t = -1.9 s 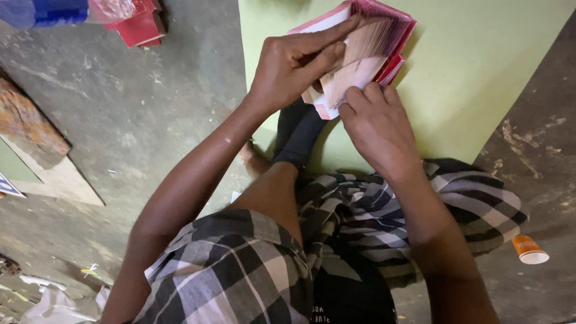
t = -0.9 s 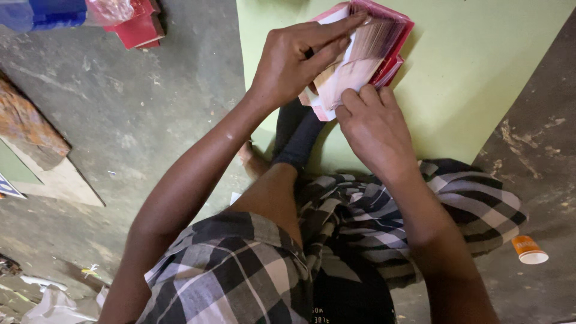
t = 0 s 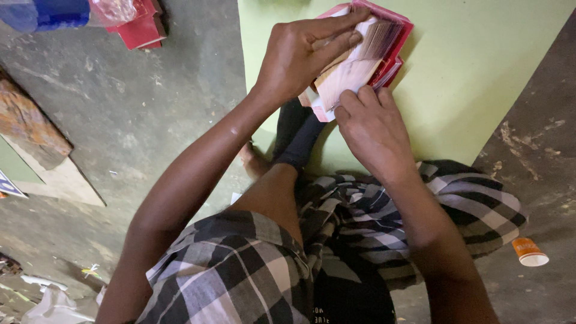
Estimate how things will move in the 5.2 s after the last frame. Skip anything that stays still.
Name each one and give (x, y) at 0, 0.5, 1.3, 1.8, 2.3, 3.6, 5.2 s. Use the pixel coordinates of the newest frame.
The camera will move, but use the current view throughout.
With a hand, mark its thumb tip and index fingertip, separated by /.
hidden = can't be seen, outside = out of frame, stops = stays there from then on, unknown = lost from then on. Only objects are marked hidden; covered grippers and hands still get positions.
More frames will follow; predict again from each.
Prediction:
bundle of red printed carton blanks: (347, 61) (326, 60) (296, 56) (276, 37) (300, 33) (296, 65) outside
left hand: (358, 39)/(364, 9) (326, 31)/(335, 2) (294, 30)/outside (250, 25)/outside (236, 24)/outside (245, 36)/(250, 23) outside
right hand: (345, 120)/(346, 116) (318, 113)/(318, 108) (285, 106)/(284, 100) (307, 30)/(295, 21) (288, 41)/(302, 14) (307, 94)/(313, 57) (304, 7)/outside

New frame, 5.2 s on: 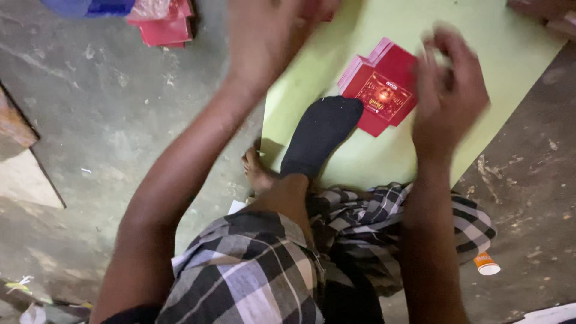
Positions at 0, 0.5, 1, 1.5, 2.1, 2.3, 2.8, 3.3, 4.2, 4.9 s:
bundle of red printed carton blanks: (317, 9) outside outside outside outside outside outside hidden hidden hidden
bundle of red printed carton blanks: (383, 88) (378, 86) (369, 89) (358, 70) (366, 48) (366, 46) (376, 44) (369, 36) (366, 26) (371, 16)
left hand: (320, 16)/outside (352, 87)/(374, 79) (343, 93)/(361, 84) (355, 93)/(344, 74) (350, 84)/(368, 62) (345, 84)/(363, 62) (360, 44)/outside (356, 17)/outside (346, 1)/outside outside
right hand: (423, 51)/(435, 28) (387, 122)/(409, 93) (379, 129)/(403, 101) (360, 119)/(355, 105) (359, 97)/(356, 112) (357, 91)/(348, 111) (355, 88)/(362, 92) (359, 94)/(357, 90) (350, 81)/(350, 75) (358, 69)/(359, 67)

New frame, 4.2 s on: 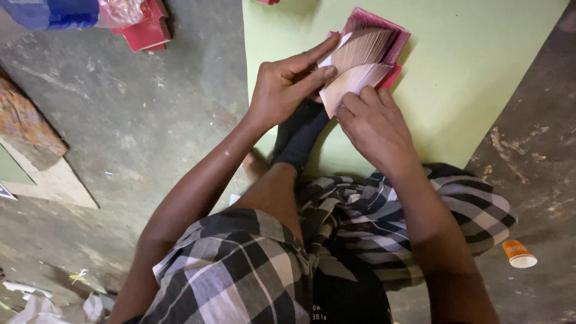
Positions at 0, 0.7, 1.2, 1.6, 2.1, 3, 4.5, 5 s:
bundle of red printed carton blanks: (356, 67) (360, 57) (364, 54) (370, 53) (371, 52) (367, 43) (375, 27) (417, 19)
left hand: (328, 67)/(333, 34) (337, 52)/(346, 24) (351, 45)/(361, 14) (361, 37)/(370, 3) (367, 37)/(376, 8) (379, 19)/outside (378, 91)/(405, 65) outside
right hand: (341, 121)/(342, 116) (345, 114)/(347, 111) (350, 114)/(351, 111) (355, 114)/(357, 112) (355, 112)/(356, 111) (350, 109)/(351, 108) (379, 101)/(373, 118) (398, 99)/(396, 92)

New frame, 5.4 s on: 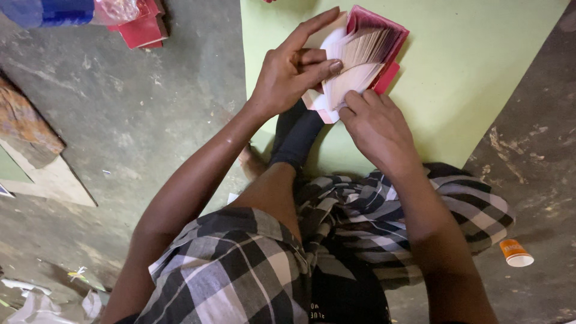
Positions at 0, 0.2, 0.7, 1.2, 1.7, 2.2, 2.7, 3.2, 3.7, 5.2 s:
bundle of red printed carton blanks: (353, 67) (356, 67) (361, 71) (362, 77) (358, 82) (352, 85) (345, 87) (340, 84) (337, 84) (335, 87)
left hand: (338, 68)/(330, 12) (339, 62)/(335, 6) (349, 62)/(357, 31) (356, 63)/(367, 34) (358, 64)/(370, 35) (355, 66)/(364, 38) (355, 69)/(363, 40) (355, 66)/(360, 37) (356, 64)/(360, 36) (360, 66)/(366, 34)
right hand: (349, 122)/(346, 115) (352, 125)/(349, 118) (354, 128)/(352, 121) (352, 134)/(351, 127) (349, 137)/(350, 133) (345, 141)/(345, 137) (338, 141)/(339, 137) (335, 142)/(333, 136) (333, 142)/(332, 138) (331, 146)/(330, 139)

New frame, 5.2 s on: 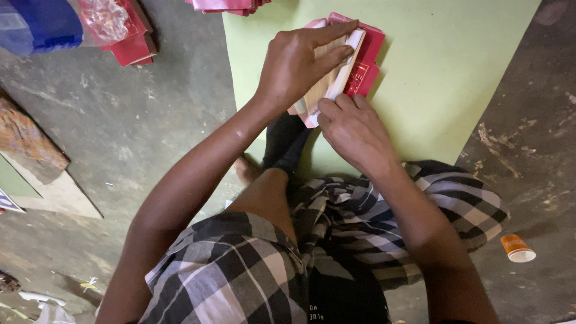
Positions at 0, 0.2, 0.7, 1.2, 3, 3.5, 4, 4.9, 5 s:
bundle of red printed carton blanks: (329, 74) (330, 74) (352, 62) (382, 71) (379, 51) outside outside outside outside
bundle of red printed carton blanks: hidden hidden (389, 40) (389, 40) (389, 40) (389, 40) (389, 40) (441, 83) (439, 82)
left hand: (350, 52)/(353, 22) (354, 52)/(361, 21) (363, 56)/(368, 8) (354, 76)/(361, 48) (341, 34)/(336, 17) unknown
right hand: (329, 129)/(328, 124) (331, 125)/(327, 116) (407, 66)/(391, 55) (399, 83)/(408, 58) (419, 69)/(419, 52) outside outside (443, 127)/(486, 80) (447, 125)/(491, 77)

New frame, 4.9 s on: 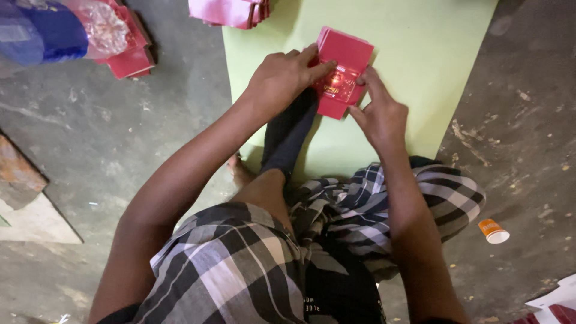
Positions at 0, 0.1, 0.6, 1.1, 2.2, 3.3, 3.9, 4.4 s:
bundle of red printed carton blanks: (340, 76) (338, 75) (338, 59) (342, 59) (344, 59) (336, 55) (333, 62) (332, 64)
left hand: (307, 77)/(329, 60) (305, 75)/(328, 58) (339, 81)/(324, 61) (329, 87)/(338, 69) (318, 62)/(319, 38) (304, 64)/(288, 17) (309, 65)/(308, 35) (309, 67)/(311, 42)
right hand: (347, 109)/(365, 71) (348, 107)/(367, 68) (333, 115)/(333, 116) (341, 103)/(337, 118) (326, 108)/(330, 112) (329, 110)/(325, 105) (328, 114)/(323, 107) (326, 117)/(321, 111)

